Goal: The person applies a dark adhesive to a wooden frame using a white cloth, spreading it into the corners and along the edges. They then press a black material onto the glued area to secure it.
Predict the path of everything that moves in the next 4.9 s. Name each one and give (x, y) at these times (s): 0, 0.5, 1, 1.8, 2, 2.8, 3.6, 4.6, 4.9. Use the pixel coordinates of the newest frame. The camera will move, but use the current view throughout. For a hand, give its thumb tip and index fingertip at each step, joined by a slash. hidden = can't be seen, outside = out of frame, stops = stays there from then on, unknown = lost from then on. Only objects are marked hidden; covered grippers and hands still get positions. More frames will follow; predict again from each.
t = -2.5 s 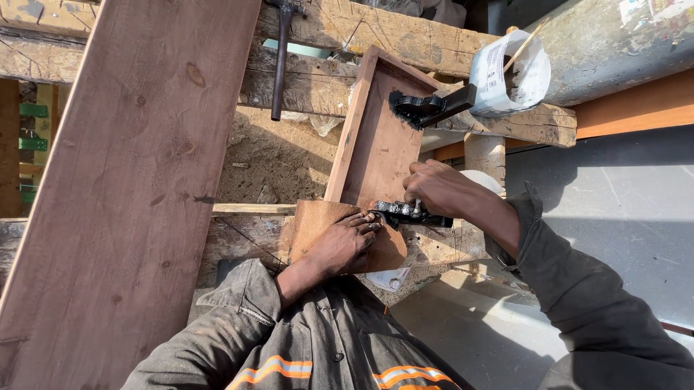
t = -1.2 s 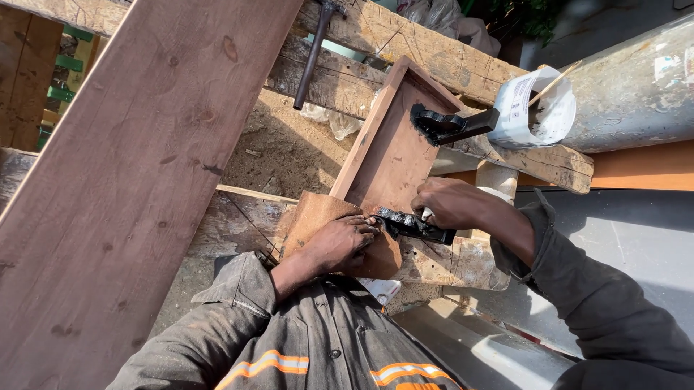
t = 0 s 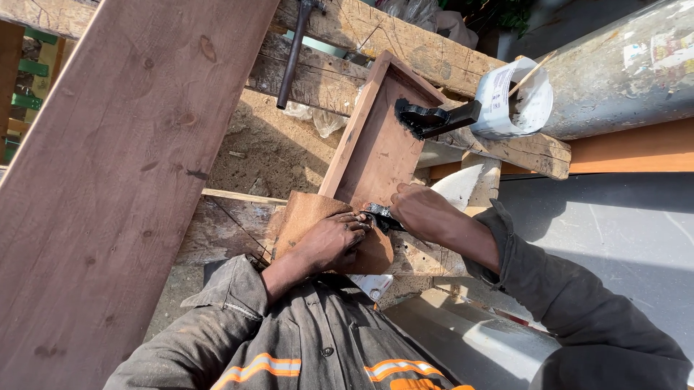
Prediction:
white cloth with black-stained tip: (453, 188) (461, 189) (468, 183) (460, 180) (466, 179) (454, 177) (461, 211) (392, 273) (389, 256)
left hand: (354, 257)/(362, 237) (353, 257)/(360, 238) (354, 256)/(361, 237) (354, 256)/(360, 237) (360, 258)/(362, 239) (354, 256)/(361, 238) (353, 257)/(361, 238) (334, 230)/(350, 210) (356, 243)/(367, 232)
right hand: (399, 213)/(412, 222) (409, 201)/(415, 209) (419, 206)/(417, 200) (406, 213)/(405, 205) (416, 209)/(414, 202) (448, 177)/(451, 162) (467, 211)/(454, 202) (401, 260)/(404, 255) (386, 245)/(393, 244)

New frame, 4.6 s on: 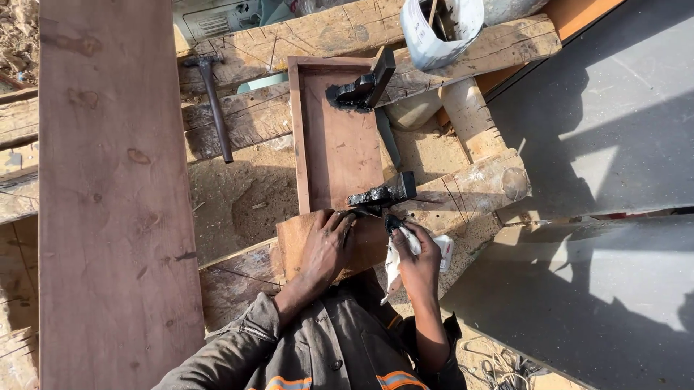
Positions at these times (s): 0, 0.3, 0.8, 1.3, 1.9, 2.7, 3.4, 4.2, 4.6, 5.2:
white cloth with black-stained tip: (398, 249) (389, 234) (371, 220) (373, 220) (373, 219) (377, 222) (370, 220) (394, 241) (386, 233) (393, 233)
left hand: (338, 234)/(343, 210) (354, 238)/(360, 222) (347, 242)/(356, 227) (349, 239)/(357, 234) (344, 226)/(346, 214) (332, 225)/(346, 220) (331, 224)/(346, 220) (329, 229)/(346, 216) (332, 226)/(350, 213) (356, 234)/(356, 216)
right hand: (399, 232)/(403, 226) (379, 226)/(388, 221) (360, 215)/(368, 212) (362, 216)/(371, 214) (364, 213)/(370, 211) (367, 214)/(373, 213) (364, 212)/(368, 211) (388, 225)/(396, 225) (381, 221)/(388, 221) (383, 223)/(392, 223)

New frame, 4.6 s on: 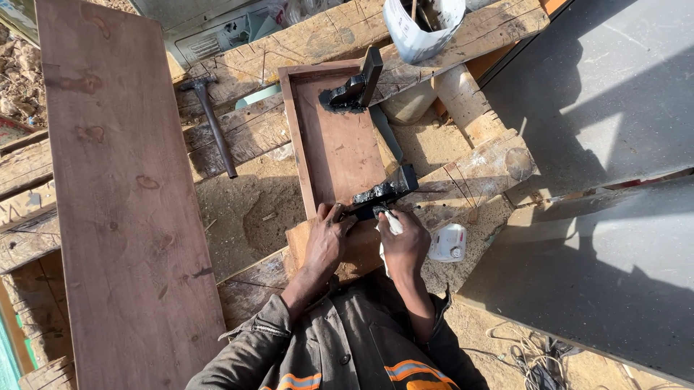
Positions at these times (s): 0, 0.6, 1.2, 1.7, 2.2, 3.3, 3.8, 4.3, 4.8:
white cloth with black-stained tip: (390, 227) (398, 227) (404, 231) (421, 266) (404, 269) (407, 273) (408, 273) (405, 267) (416, 267)
left hand: (338, 227)/(354, 212) (361, 232)/(360, 215) (340, 237)/(342, 229) (351, 231)/(356, 228) (354, 240)/(355, 240) (301, 226)/(314, 216) (365, 255)/(363, 237) (350, 229)/(365, 220) (328, 226)/(342, 219)
right hand: (383, 217)/(391, 215) (386, 218)/(395, 217) (394, 218)/(404, 216) (422, 239)/(421, 238) (401, 241)/(400, 233) (403, 245)/(402, 239) (404, 249)/(404, 243) (400, 251)/(400, 242) (414, 244)/(410, 238)

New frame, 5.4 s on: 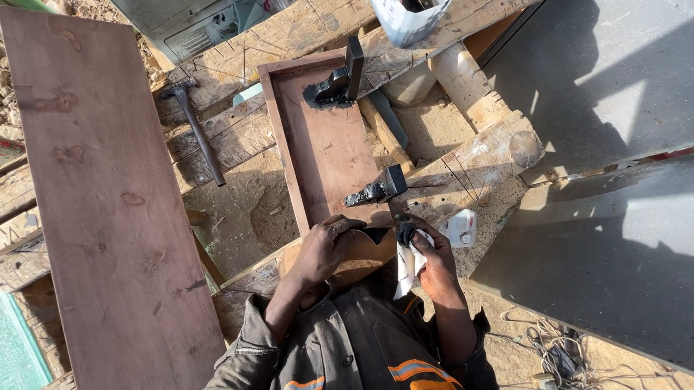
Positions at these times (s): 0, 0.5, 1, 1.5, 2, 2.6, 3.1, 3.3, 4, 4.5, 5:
white cloth with black-stained tip: (408, 256) (414, 271) (426, 276) (456, 279) (479, 316) (457, 288) (468, 279) (434, 289) (430, 293) (455, 333) (466, 328)
black leather sheet with brown backing: (352, 253) (354, 250) (354, 255) (369, 244) (388, 273) (369, 276) (394, 262) (390, 262) (394, 244) (434, 244) (443, 263)
left hand: (352, 231)/(365, 224) (354, 243)/(363, 241) (323, 286)/(319, 263) (271, 248)/(261, 235) (296, 276)/(285, 293) (296, 285)/(324, 270) (346, 270)/(342, 269) (366, 274)/(350, 270) (379, 269)/(380, 251) (432, 293)/(483, 255) (418, 280)/(432, 277)
right hand: (411, 231)/(408, 225) (406, 248)/(404, 241) (427, 262)/(423, 251) (510, 283)/(487, 242) (485, 251)/(464, 227) (474, 274)/(467, 258) (451, 281)/(453, 262) (416, 298)/(415, 281) (417, 296)/(422, 281) (445, 334)/(455, 325) (451, 330)/(460, 321)

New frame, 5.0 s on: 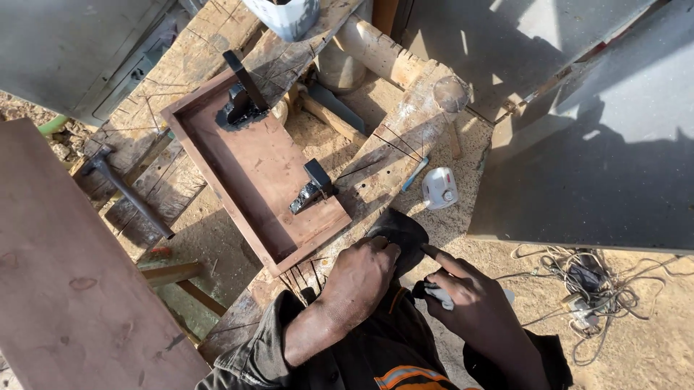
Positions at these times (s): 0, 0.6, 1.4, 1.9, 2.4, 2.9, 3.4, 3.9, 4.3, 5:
white cloth with black-stained tip: (436, 295) (420, 270) (367, 231) (366, 214) (369, 215) (362, 217) (373, 213) (358, 215) (333, 229) (330, 237)
black leather sheet with brown backing: (395, 241) (383, 250) (326, 250) (321, 248) (335, 244) (330, 244) (330, 244) (327, 248) (314, 255) (321, 251)
left hand: (375, 266)/(388, 259) (372, 269)/(360, 265) (300, 241)/(291, 240) (329, 248)/(322, 227) (329, 259)/(325, 230) (333, 262)/(326, 231) (330, 261)/(324, 228) (337, 263)/(323, 230) (314, 245)/(310, 238) (294, 248)/(301, 231)
right hand: (421, 303)/(430, 290) (415, 279)/(421, 263) (344, 239)/(349, 228) (345, 212)/(350, 208) (352, 198)/(361, 196) (344, 195)/(352, 193) (351, 190)/(352, 186) (339, 192)/(350, 195) (319, 218)/(328, 211) (316, 225)/(321, 217)

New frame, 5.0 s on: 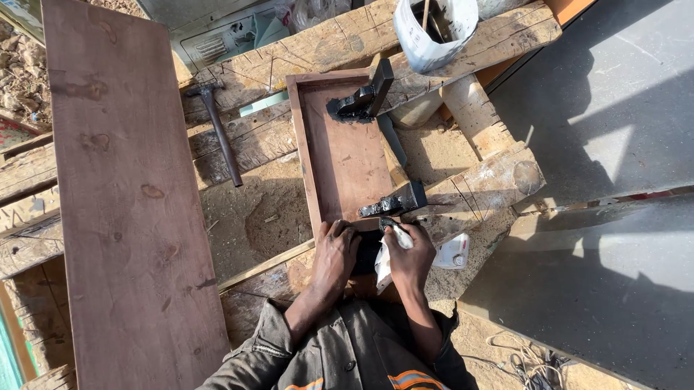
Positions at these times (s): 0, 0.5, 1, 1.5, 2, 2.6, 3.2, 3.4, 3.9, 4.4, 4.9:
white cloth with black-stained tip: (390, 249) (393, 249) (391, 239) (388, 239) (393, 254) (391, 237) (430, 248) (425, 250) (420, 247) (399, 233) (385, 225)
black leather sheet with brown backing: (363, 258) (367, 255) (371, 247) (369, 246) (371, 246) (368, 252) (381, 246) (379, 247) (383, 248) (381, 244) (379, 243)
left hand: (342, 244)/(352, 231) (349, 237)/(354, 222) (354, 224)/(354, 211) (350, 226)/(351, 213) (363, 224)/(349, 214) (377, 253)/(367, 241) (348, 237)/(358, 226) (371, 246)/(364, 226) (383, 264)/(377, 232) (384, 277)/(379, 239) (376, 272)/(371, 241)
right hand: (383, 233)/(389, 228) (389, 233)/(397, 231) (386, 231)/(393, 230) (382, 237)/(387, 233) (380, 246)/(388, 239) (383, 233)/(390, 230) (420, 227)/(420, 219) (415, 230)/(420, 223) (407, 229)/(415, 223) (390, 228)/(396, 225) (380, 221)/(386, 215)

